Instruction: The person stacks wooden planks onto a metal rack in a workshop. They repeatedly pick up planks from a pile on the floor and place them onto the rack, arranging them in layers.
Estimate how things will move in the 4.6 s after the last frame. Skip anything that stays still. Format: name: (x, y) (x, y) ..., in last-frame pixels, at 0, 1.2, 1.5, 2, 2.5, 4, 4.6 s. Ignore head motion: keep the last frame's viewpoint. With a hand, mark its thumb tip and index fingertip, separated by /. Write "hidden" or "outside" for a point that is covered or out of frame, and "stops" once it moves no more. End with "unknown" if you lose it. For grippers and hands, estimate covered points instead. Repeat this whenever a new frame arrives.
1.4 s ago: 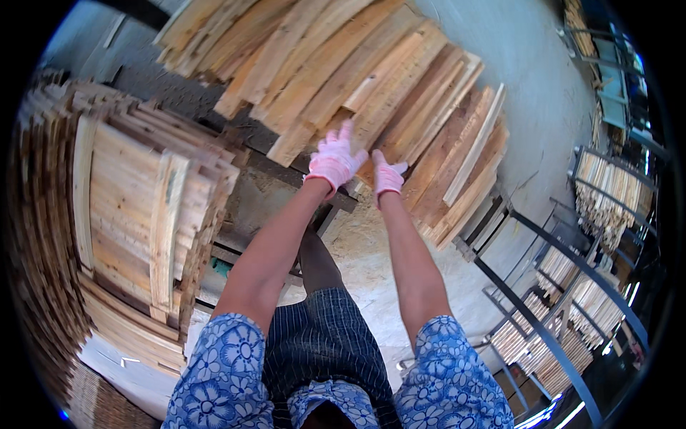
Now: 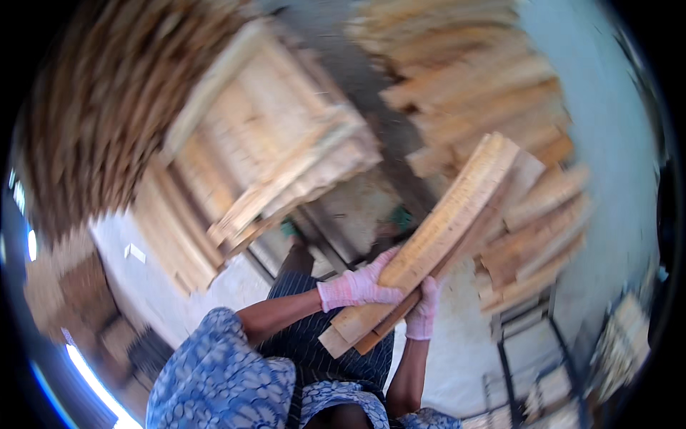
bundle of wooden planks: (434, 245) (184, 214) (179, 222) (175, 237) (183, 229) (213, 174) (189, 177)
orange-brown wooden plank: hidden (290, 107) (277, 114) stops
left hand: (401, 297)/(395, 247) (219, 223)/(197, 221) (210, 239)/(188, 234) (203, 258)/(187, 254) (201, 233)/(184, 227) (233, 182)/(216, 170) (217, 196)/(206, 183)
right hand: (427, 275)/(429, 252) (302, 155)/(310, 127) (269, 155)/(283, 117) (265, 165)/(269, 122) (258, 151)/(258, 105) (245, 159)/(242, 131) (214, 184)/(213, 165)

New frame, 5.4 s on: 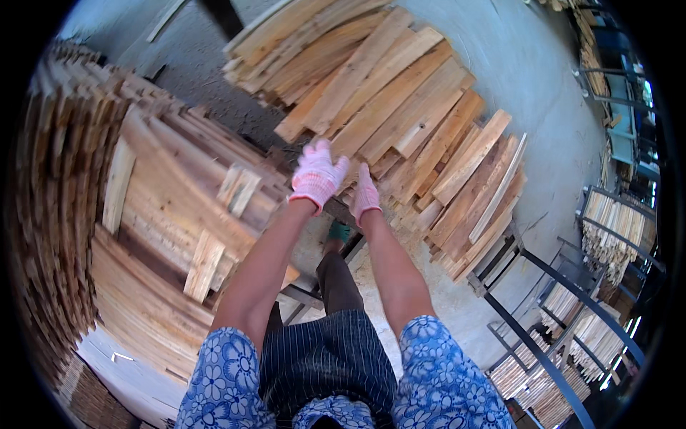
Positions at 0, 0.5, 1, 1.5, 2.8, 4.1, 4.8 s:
bundle of pale wooden planks: (405, 102) (418, 117) (430, 120) (406, 104) (467, 260) (143, 338) (142, 336)
left hand: (345, 163)/(323, 143) (374, 171)/(341, 157) (371, 133)/(332, 102) (375, 142)/(335, 125) (458, 300)/(466, 249) (171, 328)/(160, 334) (167, 322)/(161, 327)
right hand: (365, 164)/(352, 173) (392, 171)/(383, 179) (389, 174)/(415, 164) (371, 171)/(409, 154) (460, 285)/(429, 264) (201, 242)/(181, 210) (172, 237)/(150, 208)

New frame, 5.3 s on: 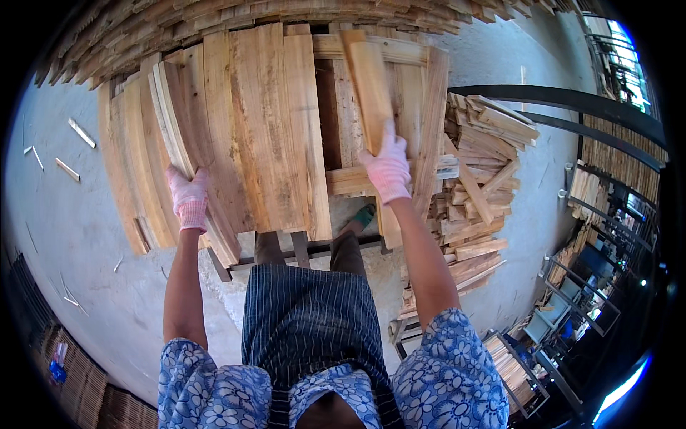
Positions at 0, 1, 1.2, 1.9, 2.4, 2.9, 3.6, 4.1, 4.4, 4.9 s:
orange-brown wooden plank: (432, 134) (432, 134) (432, 134) (432, 134) (429, 150) (259, 124) (165, 83) (164, 73) (198, 66) (198, 66)
bundle of pale wooden planks: (184, 156) (208, 173) (251, 175) (327, 124) stops
pale narrow wooden planks: hidden hidden (235, 191) (220, 141) (227, 146) (257, 271) (270, 255) (222, 256) (203, 268) (195, 215)
left hand: (200, 168)/(172, 165) (221, 194)/(204, 171) (248, 207)/(224, 176) (237, 152)/(209, 138) (239, 141)/(197, 135) (256, 271)/(261, 262) (278, 257)/(285, 248) (225, 252)/(230, 246) (211, 270)/(220, 255) (210, 261)/(208, 251)
right hand: (363, 152)/(394, 119) (208, 174)/(226, 141) (261, 184)/(283, 143) (350, 117)/(369, 94) (414, 131)/(443, 111) (262, 138)/(243, 107) (188, 95)/(165, 65) (172, 86)/(157, 59) (205, 223)/(183, 201) (224, 217)/(205, 218)

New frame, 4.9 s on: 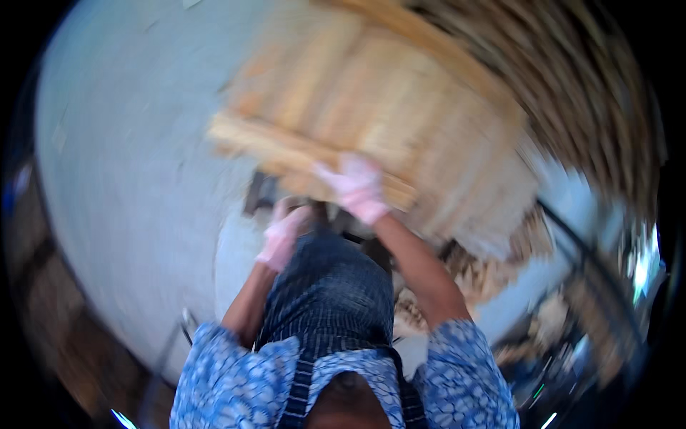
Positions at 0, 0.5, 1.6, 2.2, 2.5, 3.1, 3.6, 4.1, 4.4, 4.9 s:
pale narrow wooden planks: (311, 159) (295, 144) hidden hidden hidden hidden hidden (265, 138) stops
bundle of reddish and pale planks: hidden hidden (453, 305) (444, 307) (445, 307) (430, 300) (427, 314) (440, 317) (466, 279) (364, 124)
left hand: (306, 214)/(300, 200) (355, 233)/(352, 214) (459, 303)/(463, 287) (439, 301)/(451, 281) (439, 302)/(451, 280) (437, 294)/(432, 281) (436, 314)/(425, 296) (442, 325)/(438, 300) (431, 301)/(423, 248) (320, 187)/(296, 151)
right hand: (340, 181)/(319, 168) (386, 209)/(400, 186) (426, 312)/(417, 320) (433, 311)/(415, 310) (433, 311)/(415, 310) (413, 307)/(404, 295) (420, 331)/(409, 313) (434, 335)/(426, 317) (463, 315)/(459, 288) (381, 153)/(413, 144)

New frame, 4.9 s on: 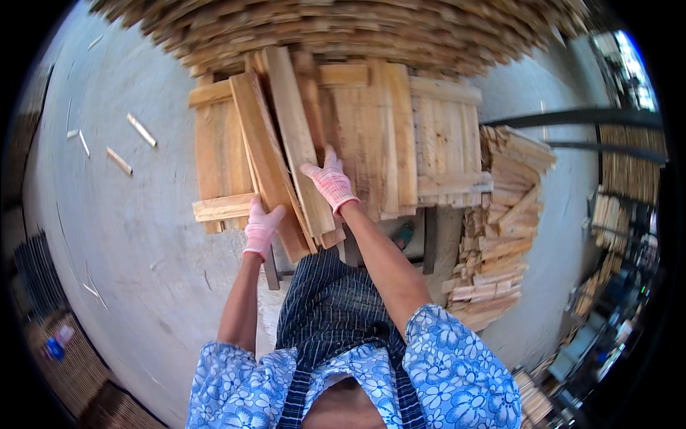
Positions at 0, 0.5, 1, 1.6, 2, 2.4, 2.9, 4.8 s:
bundle of reddish and pale planks: (287, 156) (290, 154) (272, 157) (385, 168) (401, 170) (434, 164) (440, 143) (439, 142)
reddish-brown wooden planks: hidden hidden (310, 150) (310, 150) (310, 150) (310, 150) (306, 139) (468, 143)
left hand: (283, 210)/(262, 199) (273, 213)/(254, 205) (274, 223)/(258, 207) (384, 210)/(357, 192) (398, 207)/(371, 188) (439, 254)/(418, 226) (306, 178)/(278, 165) (474, 159)/(459, 139)
right hand: (303, 164)/(331, 148) (313, 165)/(342, 137) (417, 173)/(444, 158) (412, 153)/(430, 132) (393, 185)/(398, 165) (435, 184)/(440, 167) (433, 155)/(452, 135) (470, 134)/(472, 123)

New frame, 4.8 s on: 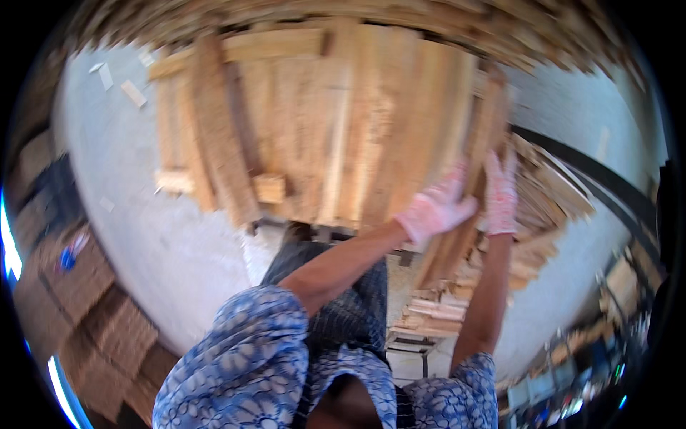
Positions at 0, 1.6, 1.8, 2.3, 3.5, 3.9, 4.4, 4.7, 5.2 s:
reddish-brown wooden planks: (472, 177) (484, 173) (475, 163) (483, 182) stops
bundle of greyish-tan planks: hidden (565, 197) (565, 197) (565, 201) (498, 243) (502, 246) (460, 249) (302, 182) (233, 138)
left hand: (471, 202)/(465, 163) (377, 192)/(376, 156) (410, 183)/(412, 149) (553, 166)/(543, 138) (484, 246)/(476, 252) (494, 271)/(491, 233) (384, 318)/(402, 273) (296, 278)/(274, 233) (217, 203)/(210, 180)
right hand: (492, 158)/(504, 142) (501, 156)/(513, 155) (475, 141)/(485, 144) (522, 236)/(527, 232) (483, 269)/(481, 267) (509, 269)/(498, 249) (432, 304)/(444, 277) (306, 249)/(329, 205) (251, 149)/(285, 120)

